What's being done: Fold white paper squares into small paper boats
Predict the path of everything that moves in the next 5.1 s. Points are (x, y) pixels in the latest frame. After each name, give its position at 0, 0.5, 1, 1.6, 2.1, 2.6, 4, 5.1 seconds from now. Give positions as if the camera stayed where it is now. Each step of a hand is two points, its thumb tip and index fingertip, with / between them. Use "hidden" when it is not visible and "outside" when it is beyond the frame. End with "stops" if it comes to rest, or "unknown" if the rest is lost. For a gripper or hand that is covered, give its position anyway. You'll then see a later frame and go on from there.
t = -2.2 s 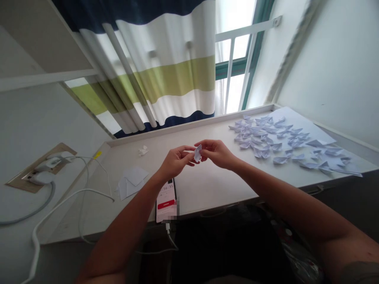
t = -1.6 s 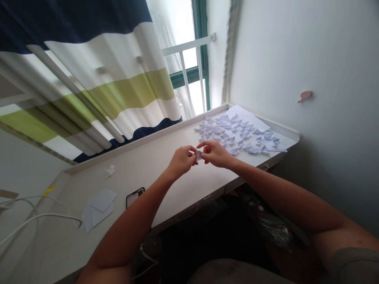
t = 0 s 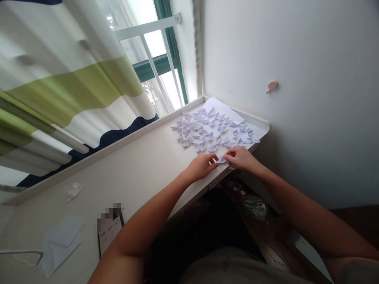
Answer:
folded white paper boat: (221, 161) (212, 162) (199, 164) stops
white paper square: (65, 230) (65, 230) (65, 230) (73, 240) (63, 246) (58, 249) (115, 172) (125, 181)
left hand: (218, 165)/(218, 164) (211, 156)/(211, 158) (59, 249)/(64, 238) (61, 253)/(63, 241) (47, 261)/(48, 245) (43, 272)/(50, 261) (104, 178)/(113, 171) (116, 184)/(121, 179)
right hand: (225, 157)/(224, 161) (218, 147)/(217, 144) (81, 235)/(71, 236) (64, 237)/(67, 240) (43, 252)/(42, 254) (25, 265)/(30, 265) (108, 172)/(117, 167) (115, 183)/(123, 177)

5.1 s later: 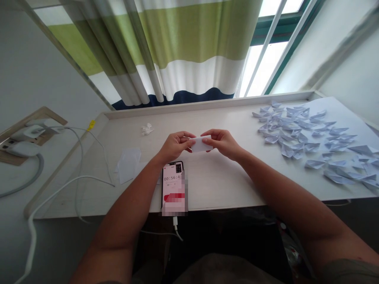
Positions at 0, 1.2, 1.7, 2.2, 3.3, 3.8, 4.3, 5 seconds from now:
left hand: (198, 142)/(196, 139) (202, 143)/(198, 144) (204, 143)/(198, 145) (202, 143)/(197, 145) (200, 140)/(198, 137) (202, 142)/(200, 141) (203, 145)/(200, 141) (206, 152)/(199, 154)
right hand: (201, 140)/(200, 138) (201, 139)/(201, 143) (201, 140)/(202, 144) (202, 139)/(204, 149) (204, 140)/(203, 137) (202, 141)/(202, 140) (200, 142)/(199, 142) (200, 142)/(202, 146)

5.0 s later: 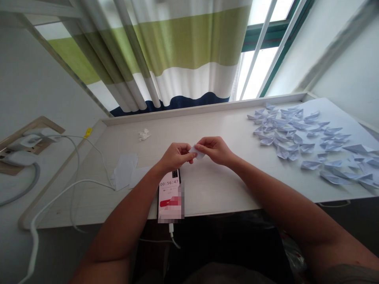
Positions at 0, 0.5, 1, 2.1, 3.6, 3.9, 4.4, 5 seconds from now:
white paper square: (197, 152) (197, 147) (189, 142) (194, 144) (196, 146) stops
left hand: (201, 156)/(194, 158) (197, 144)/(193, 153) (192, 140)/(188, 140) (198, 146)/(195, 143) (197, 143)/(195, 146) (195, 143)/(196, 148) (195, 143)/(195, 144) (197, 143)/(195, 144)
right hand: (195, 146)/(197, 150) (195, 140)/(205, 153) (194, 150)/(191, 145) (194, 145)/(195, 141) (194, 146)/(197, 148) (193, 147)/(199, 151) stops

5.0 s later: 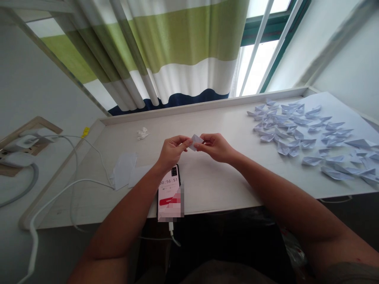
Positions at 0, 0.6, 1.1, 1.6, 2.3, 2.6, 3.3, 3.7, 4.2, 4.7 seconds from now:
right hand: (191, 145)/(196, 149) (193, 147)/(189, 148) (191, 142)/(197, 142) (192, 141)/(197, 141) (193, 141)/(200, 139) (194, 140)/(199, 132) (192, 139)/(198, 144) (192, 141)/(198, 146) (193, 139)/(199, 146) (191, 144)/(191, 146)

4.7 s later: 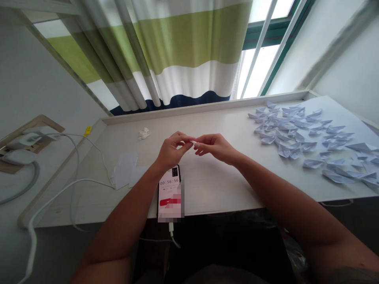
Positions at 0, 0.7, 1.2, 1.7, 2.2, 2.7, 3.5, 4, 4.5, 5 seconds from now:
white paper square: (194, 143) (195, 141) (194, 144) (194, 143) (196, 140) (196, 141) (194, 143) (196, 147) (198, 151) (199, 152)
left hand: (195, 143)/(196, 139) (197, 141)/(194, 139) (197, 141)/(194, 142) (197, 143)/(193, 145) (198, 146)/(196, 139) (199, 147)/(194, 140) (200, 145)/(197, 146) (201, 148)/(196, 149) (203, 152)/(197, 153) (203, 155)/(196, 154)
right hand: (193, 144)/(192, 146) (190, 147)/(194, 142) (194, 142)/(199, 144) (195, 141)/(200, 144) (198, 137)/(202, 140) (197, 141)/(202, 142) (194, 146)/(202, 145) (195, 145)/(196, 144) (193, 149)/(196, 149) (194, 147)/(195, 150)

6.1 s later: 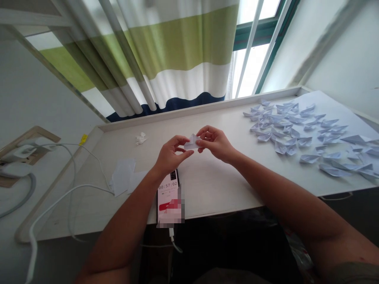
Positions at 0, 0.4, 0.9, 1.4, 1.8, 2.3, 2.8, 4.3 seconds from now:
left hand: (196, 152)/(190, 142) (192, 148)/(190, 145) (192, 144)/(188, 138) (194, 145)/(192, 146) (190, 143)/(189, 143) (191, 143)/(185, 136) (194, 147)/(190, 147) (195, 156)/(188, 151)
right hand: (193, 143)/(198, 138) (192, 148)/(193, 144) (192, 144)/(192, 138) (189, 145)/(192, 146) (193, 141)/(192, 143) (193, 140)/(193, 134) (189, 147)/(191, 141) (188, 151)/(191, 151)

